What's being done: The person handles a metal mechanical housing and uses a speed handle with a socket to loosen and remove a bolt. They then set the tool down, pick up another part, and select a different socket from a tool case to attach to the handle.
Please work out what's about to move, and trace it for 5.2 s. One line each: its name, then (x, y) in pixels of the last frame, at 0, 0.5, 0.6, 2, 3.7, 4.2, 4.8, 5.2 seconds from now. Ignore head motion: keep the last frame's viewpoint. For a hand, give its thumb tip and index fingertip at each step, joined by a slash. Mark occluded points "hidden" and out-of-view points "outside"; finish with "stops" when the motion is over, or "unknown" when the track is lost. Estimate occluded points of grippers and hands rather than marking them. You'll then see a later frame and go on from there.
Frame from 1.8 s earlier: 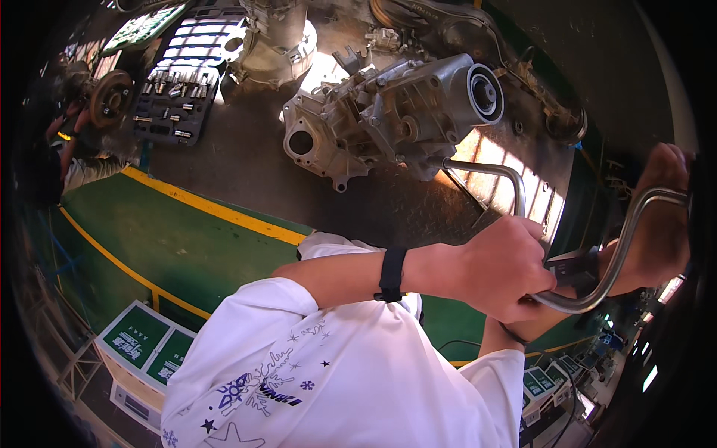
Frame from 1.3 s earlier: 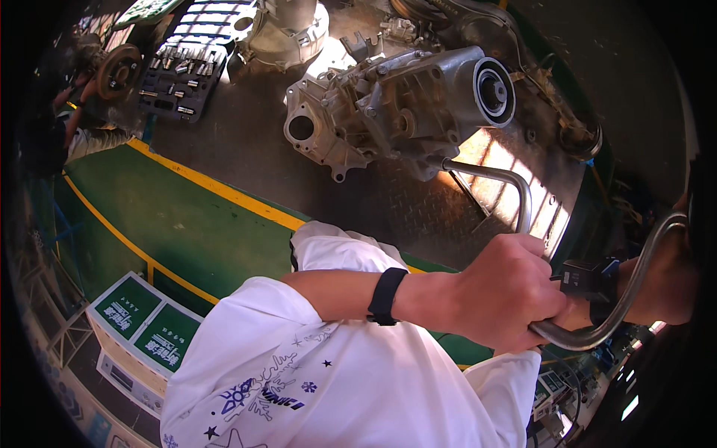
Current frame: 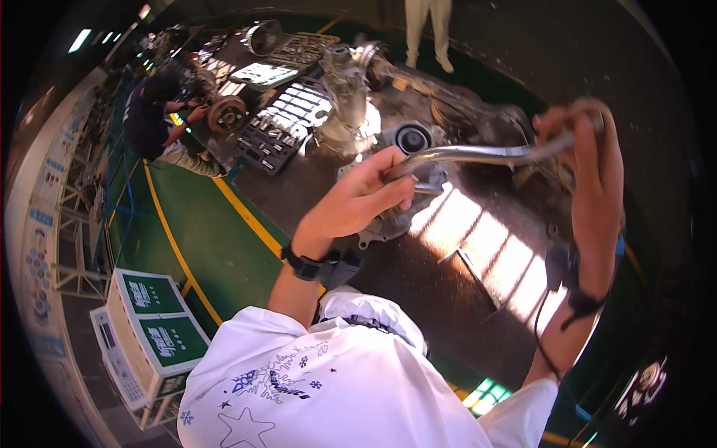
chrome speed handle: (394, 175) (399, 157) (402, 188) (416, 290) (441, 277) (388, 119) (344, 115) (326, 195)
chrome socket: (404, 216) (451, 240) (458, 243) (382, 202) (385, 208) (333, 161) (328, 164) (324, 165)
left hand: (416, 182)/(418, 175) (410, 132)/(411, 135) (415, 173)/(414, 178) (426, 317)/(434, 307) (430, 294)/(447, 272) (428, 144)/(428, 114) (337, 121)/(357, 121) (362, 241)/(367, 220)
right hand: (578, 88)/(558, 82) (524, 232)/(518, 209) (560, 164)/(547, 149) (469, 344)/(521, 371) (537, 317)/(610, 268) (190, 180)/(243, 144) (370, 63)/(393, 85) (330, 87)/(351, 89)

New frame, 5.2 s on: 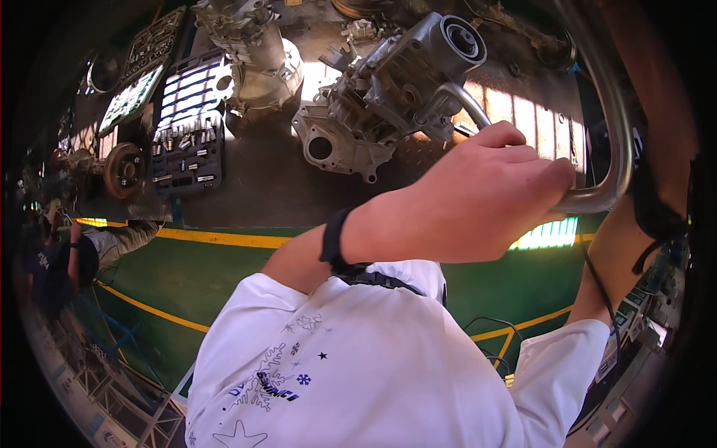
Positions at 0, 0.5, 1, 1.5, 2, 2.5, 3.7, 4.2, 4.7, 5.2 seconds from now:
chrome speed handle: (527, 174) (574, 108) (607, 217) (297, 271) (315, 241) (314, 233) (326, 239) stops
chrome socket: (415, 122) (428, 132) (432, 121) (434, 116) (442, 122) (449, 119) (421, 133) (433, 129) (427, 129) hidden
left hand: (557, 197)/(553, 171) (556, 112)/(561, 88) (603, 239)/(616, 198) (298, 269)/(295, 265) (314, 240)/(313, 236) (315, 233)/(311, 225) (328, 234)/(327, 233) stops
right hand: outside (670, 315)/(658, 258) (648, 127)/(631, 76) (433, 122)/(436, 113) (443, 123)/(447, 115) (447, 120)/(452, 113) (417, 127)/(416, 118) (422, 124)/(422, 116) (415, 123)/(419, 116) (427, 123)/(430, 113)

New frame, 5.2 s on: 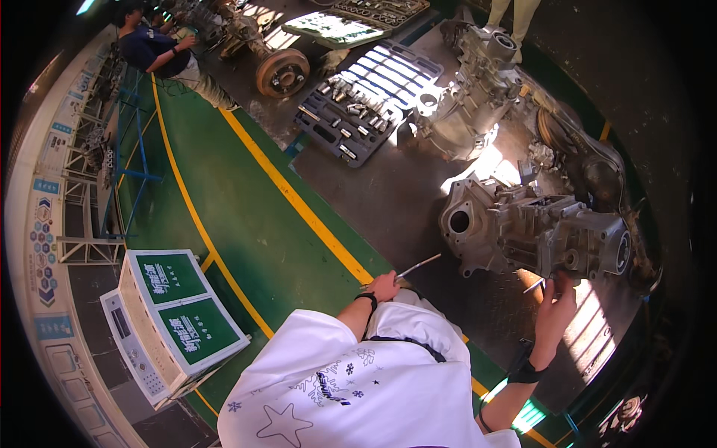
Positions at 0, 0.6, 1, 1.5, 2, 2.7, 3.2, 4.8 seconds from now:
chrome speed handle: (391, 280) (390, 281) (389, 286) (385, 288) (392, 288) (514, 385) (547, 396) (593, 329)
chrome socket: hidden hidden hidden hidden hidden (537, 266) (562, 286) hidden
left hand: (397, 282)/(392, 278) (397, 281)/(392, 276) (395, 288)/(390, 282) (392, 292)/(387, 286) (402, 289)/(397, 287) (498, 407)/(521, 408) (528, 410)/(538, 409) (597, 319)/(596, 309)
right hand: (553, 278)/(559, 272) (553, 275)/(557, 270) (549, 266)/(553, 270) (545, 271)/(553, 269) (533, 290)/(542, 284) unknown

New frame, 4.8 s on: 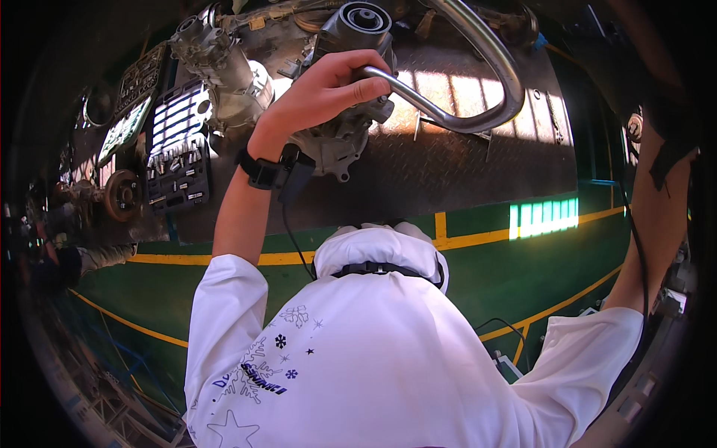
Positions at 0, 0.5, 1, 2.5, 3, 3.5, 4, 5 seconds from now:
chrome speed handle: (409, 95) (382, 52) (388, 56) (376, 32) (446, 84) (457, 61) outside (392, 67)
left hand: (387, 84)/(391, 80) (401, 57)/(395, 63) (403, 59)/(400, 66) (370, 44)/(373, 40) (371, 55)/(371, 47) (380, 74)/(371, 62) (368, 81)/(361, 89) (382, 44)/(376, 38)

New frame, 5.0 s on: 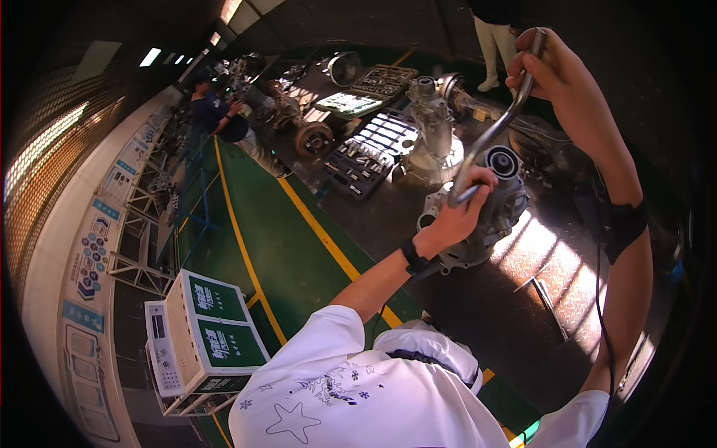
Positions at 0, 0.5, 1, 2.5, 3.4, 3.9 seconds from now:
chrome speed handle: (462, 196) (481, 204) (465, 169) (343, 227) (344, 234) (349, 235)
chrome socket: hidden hidden hidden (460, 223) (362, 233) (363, 233)
small housing bolt: hidden hidden hidden (454, 216) (472, 222) (481, 225)
left hand: (490, 185)/(490, 179) (504, 204)/(506, 195) (491, 168)/(486, 169) (355, 226)/(354, 232) (367, 237)/(367, 226) (366, 235)/(368, 230)
right hand: (516, 47)/(507, 42) (495, 203)/(492, 199) (619, 93)/(616, 70) (450, 219)/(463, 213) (409, 228)/(414, 222) (478, 222)/(487, 225)

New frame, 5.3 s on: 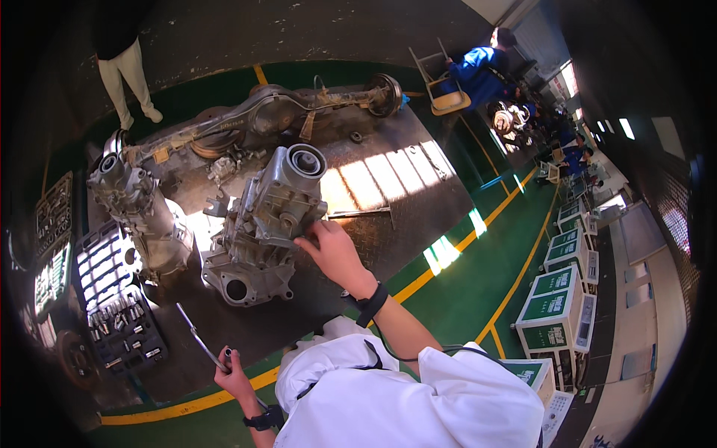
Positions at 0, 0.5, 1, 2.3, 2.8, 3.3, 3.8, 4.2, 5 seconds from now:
chrome speed handle: (225, 368) (225, 366) (230, 365) (234, 368) (240, 372) (239, 370) (244, 369) (245, 371) (242, 379)
chrome socket: (229, 354) (230, 351) (235, 350) (236, 352) (240, 356) (239, 353) (244, 355) (245, 357) (242, 364)
left hand: (233, 349)/(227, 345) (234, 347)/(228, 341) (239, 344)/(233, 339) (240, 347)/(233, 342) (244, 351)/(238, 349) (242, 349)/(236, 346) (246, 351)/(239, 348) (248, 353)/(241, 350) (245, 359)/(239, 356)
right hand: (303, 239)/(311, 233) (297, 243)/(300, 233) (292, 243)/(292, 231) (320, 217)/(327, 213) (325, 221)/(329, 215) (322, 220)/(323, 212) (322, 216)/(326, 210) stops

